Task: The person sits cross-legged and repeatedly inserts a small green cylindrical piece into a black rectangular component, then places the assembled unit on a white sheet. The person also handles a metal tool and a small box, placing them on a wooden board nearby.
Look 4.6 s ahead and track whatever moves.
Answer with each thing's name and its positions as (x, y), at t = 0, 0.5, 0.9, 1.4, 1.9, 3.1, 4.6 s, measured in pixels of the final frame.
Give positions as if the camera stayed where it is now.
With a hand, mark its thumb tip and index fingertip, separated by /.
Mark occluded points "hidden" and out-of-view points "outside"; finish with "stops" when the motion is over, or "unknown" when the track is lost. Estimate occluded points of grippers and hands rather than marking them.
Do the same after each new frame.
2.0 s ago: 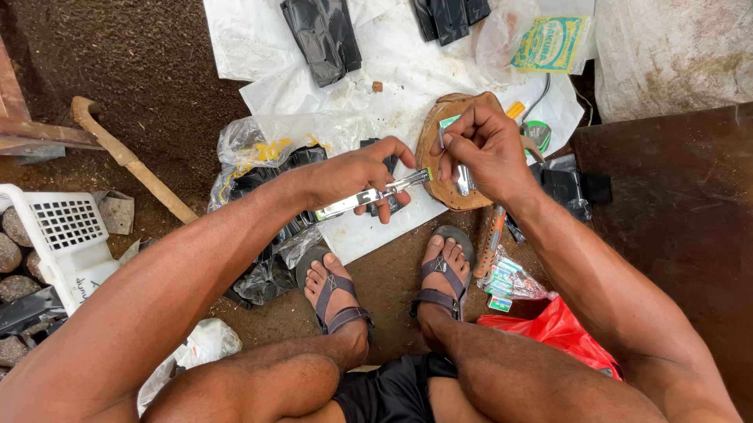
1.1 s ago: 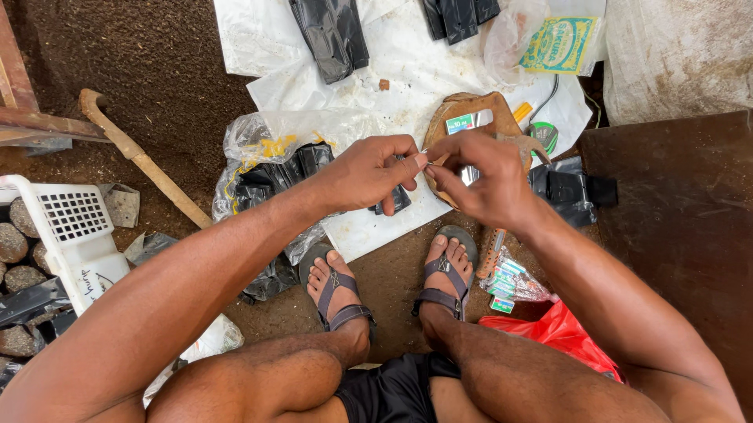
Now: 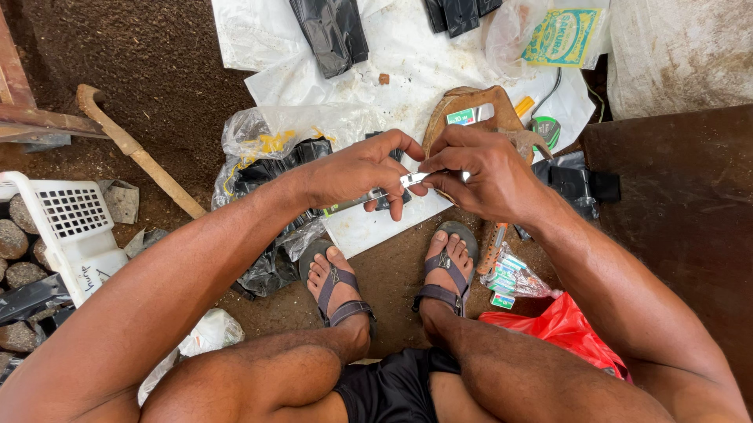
green-tipped metal stapler: (376, 194) (374, 196) (369, 199) (367, 202) (366, 223) (394, 202) (391, 179)
small strip of staples: (413, 179) (409, 182) (403, 186) (402, 192) hidden (417, 175) hidden
left hand: (399, 188)/(421, 157) (396, 189)/(420, 156) (387, 190)/(410, 162) (386, 196)/(409, 169) (383, 195)/(386, 207) (378, 200)/(386, 174) (399, 182)/(392, 164)
right hand: (430, 187)/(423, 168) (429, 187)/(419, 171) (421, 191)/(413, 177) (419, 195)/(406, 183) (424, 216)/(395, 213) (426, 179)/(418, 170) (414, 190)/(405, 175)

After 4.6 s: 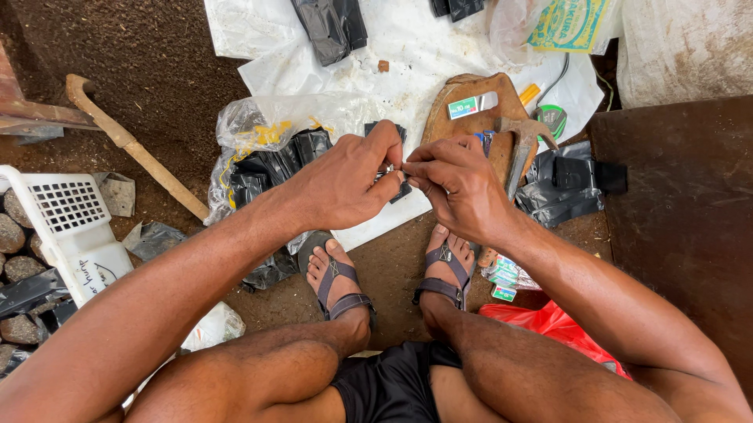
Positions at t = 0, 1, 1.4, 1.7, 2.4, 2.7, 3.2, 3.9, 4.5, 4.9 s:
green-tipped metal stapler: (391, 172) (404, 169) (410, 159) (387, 174) (398, 179) (401, 181) (402, 193) (374, 139) (379, 76) (392, 82)
left hand: (398, 174)/(392, 155) (395, 177)/(387, 165) (390, 173)/(378, 166) (402, 165)/(390, 159) (407, 180)/(399, 154) (405, 176)/(397, 156) (407, 192)/(394, 163) (378, 131)/(378, 118) (367, 84)/(373, 76) (375, 82)/(376, 68)
right hand: (414, 182)/(405, 167) (410, 182)/(403, 163) (420, 166)/(413, 143) (408, 178)/(413, 161) (409, 164)/(411, 164) (408, 166)/(409, 155) (415, 168)/(429, 133) (489, 127)/(486, 115) (476, 157)/(493, 136) (463, 162)/(476, 145)

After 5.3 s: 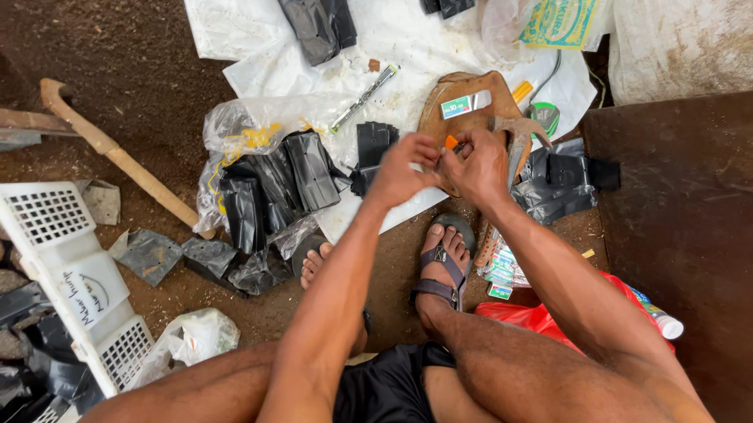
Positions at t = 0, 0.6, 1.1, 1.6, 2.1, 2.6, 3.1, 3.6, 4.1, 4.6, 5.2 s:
orange-tipped metal stapler: (452, 145) (443, 165) (441, 159) (444, 190) (444, 188) (437, 169) (463, 190) (453, 206) (428, 203) (405, 181) (404, 182)
bunch of small folded black plastic bags: (373, 155) (373, 155) (373, 155) (373, 155) (373, 155) (373, 155) (373, 155) (373, 155) (383, 178) (378, 177) (374, 176)
left hand: (440, 179)/(435, 141) (437, 176)/(434, 161) (417, 162)/(412, 151) (467, 161)/(464, 176) (464, 157)/(464, 178) (425, 141)/(438, 136) (457, 201)/(463, 188) (356, 183)/(356, 192) (374, 180)/(350, 190) (372, 178)/(371, 189) (378, 187)/(368, 180)
right hand: (447, 152)/(462, 140) (434, 172)/(444, 160) (484, 151)/(486, 139) (474, 164)/(467, 142) (472, 165)/(464, 142) (424, 221)/(451, 192) (455, 191)/(466, 186) (448, 195)/(448, 197) (412, 216)/(415, 203) (394, 190)/(402, 181) (392, 190)/(399, 180)

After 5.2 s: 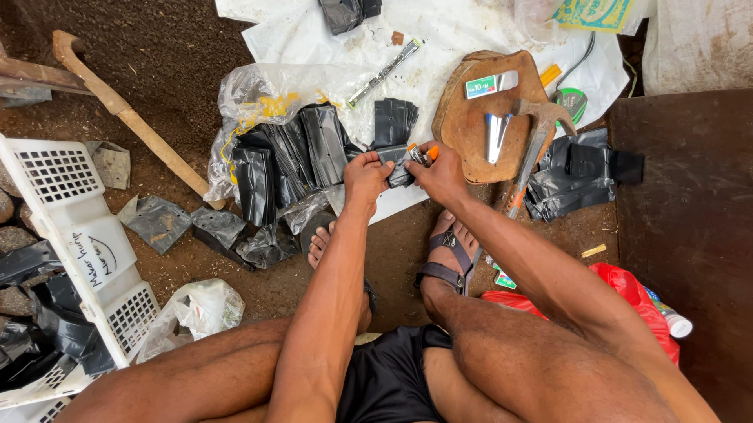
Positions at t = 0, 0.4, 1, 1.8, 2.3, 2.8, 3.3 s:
orange-tipped metal stapler: (422, 155) (425, 154) (428, 158) (468, 154) (482, 152) (490, 143) (465, 155)
bunch of small folded black plastic bags: (394, 145) (393, 148) (396, 153) (416, 146) (426, 147) (427, 143) (404, 109)
left hand: (394, 160)/(383, 152) (392, 170)/(386, 158) (388, 157)/(371, 138) (415, 151)/(413, 133) (425, 150)/(425, 132) (426, 147)/(427, 130) (427, 140)/(407, 97)
right hand: (408, 164)/(416, 154) (407, 166)/(414, 158) (412, 174)/(415, 162) (437, 166)/(448, 156) (453, 151)/(460, 157) (459, 148)/(464, 154) (451, 166)/(454, 149)

